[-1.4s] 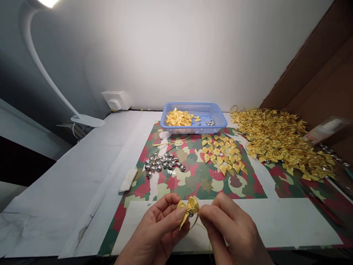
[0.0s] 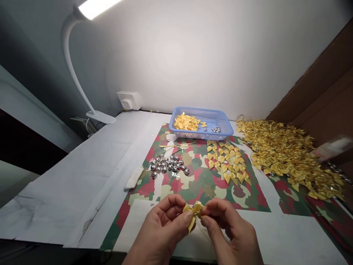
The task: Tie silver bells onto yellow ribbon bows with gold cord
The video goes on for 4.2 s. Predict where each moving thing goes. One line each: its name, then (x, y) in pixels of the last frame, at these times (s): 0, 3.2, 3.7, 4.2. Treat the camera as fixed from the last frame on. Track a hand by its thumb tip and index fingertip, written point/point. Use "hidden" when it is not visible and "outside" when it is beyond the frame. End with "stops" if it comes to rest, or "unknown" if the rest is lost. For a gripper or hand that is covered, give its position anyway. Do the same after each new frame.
yellow ribbon bow with silver bell and gold cord: (194, 212) (150, 194) (191, 224) (197, 219)
left hand: (196, 208)/(186, 208) (151, 198)/(136, 199) (188, 231)/(181, 216) (193, 224)/(195, 226)

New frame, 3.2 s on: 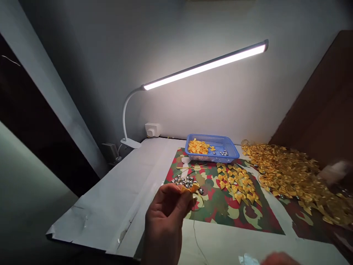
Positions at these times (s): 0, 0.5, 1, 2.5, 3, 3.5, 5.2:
yellow ribbon bow with silver bell and gold cord: (190, 190) (215, 217) (218, 217) (216, 220) (215, 220) (215, 218) (218, 219)
left hand: (191, 192)/(181, 194) (214, 219)/(209, 209) (216, 220)/(218, 221) (215, 217)/(211, 217) (213, 217)/(209, 218) (214, 216)/(209, 216) (221, 224)/(217, 227)

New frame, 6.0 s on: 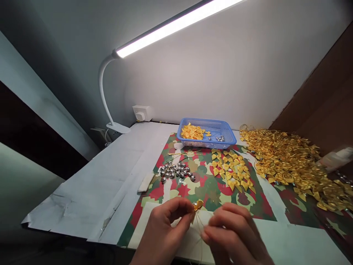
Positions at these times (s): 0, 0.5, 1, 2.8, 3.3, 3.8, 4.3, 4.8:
yellow ribbon bow with silver bell and gold cord: (197, 205) (160, 186) (198, 220) (201, 208) (198, 212) stops
left hand: (197, 212)/(198, 218) (161, 192)/(160, 191) (200, 222)/(195, 217) (203, 212)/(203, 226) (198, 210)/(197, 223) (199, 211)/(199, 225) (201, 214)/(203, 226) (199, 210)/(201, 226)

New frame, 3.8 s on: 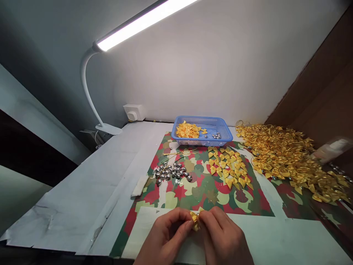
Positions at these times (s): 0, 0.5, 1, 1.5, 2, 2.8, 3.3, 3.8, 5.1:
yellow ribbon bow with silver bell and gold cord: (195, 219) (195, 217) (195, 218) (195, 218) (198, 217) (190, 212) (186, 208) (183, 212) (180, 197)
left hand: (196, 215)/(196, 230) (198, 218)/(201, 231) (195, 214)/(198, 231) (194, 212)/(193, 228) (198, 216)/(199, 229) (192, 214)/(189, 227) (179, 206)/(177, 221) (173, 209)/(171, 196) (165, 204)/(182, 195)
right hand: (205, 221)/(199, 228) (204, 218)/(195, 216) (204, 217)/(197, 206) (205, 217)/(198, 221) (205, 215)/(195, 211) (238, 186)/(237, 190) (243, 190)/(239, 194) (226, 198)/(221, 207) (232, 210)/(230, 223)

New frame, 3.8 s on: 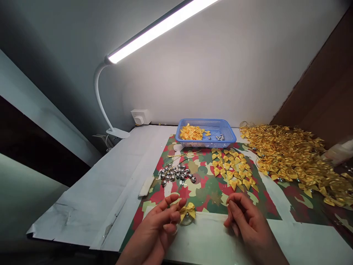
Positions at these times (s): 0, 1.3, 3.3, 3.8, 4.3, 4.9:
yellow ribbon bow with silver bell and gold cord: (188, 211) (185, 197) (197, 205) (194, 204) (190, 201) (206, 228)
left hand: (177, 208)/(176, 196) (171, 204)/(187, 195) (173, 217)/(200, 200) (172, 215)/(195, 199) (189, 202)/(192, 203) (210, 239)/(211, 221)
right hand: (230, 199)/(225, 207) (235, 210)/(234, 224) unknown

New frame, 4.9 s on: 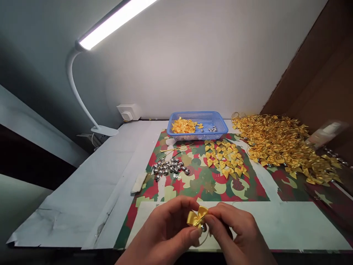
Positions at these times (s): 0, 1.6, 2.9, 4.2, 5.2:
yellow ribbon bow with silver bell and gold cord: (198, 219) (207, 197) (200, 202) (212, 210) (194, 197)
metal thread snips: hidden (319, 191) (209, 209) (295, 210) (295, 210)
left hand: (202, 228)/(202, 212) (211, 201)/(208, 194) (202, 209)/(203, 199) (217, 208)/(215, 208) (194, 201)/(194, 219)
right hand: (206, 217)/(202, 231) (322, 195)/(313, 195) (210, 215)/(209, 230) (218, 210)/(216, 212) (213, 200)/(204, 189)

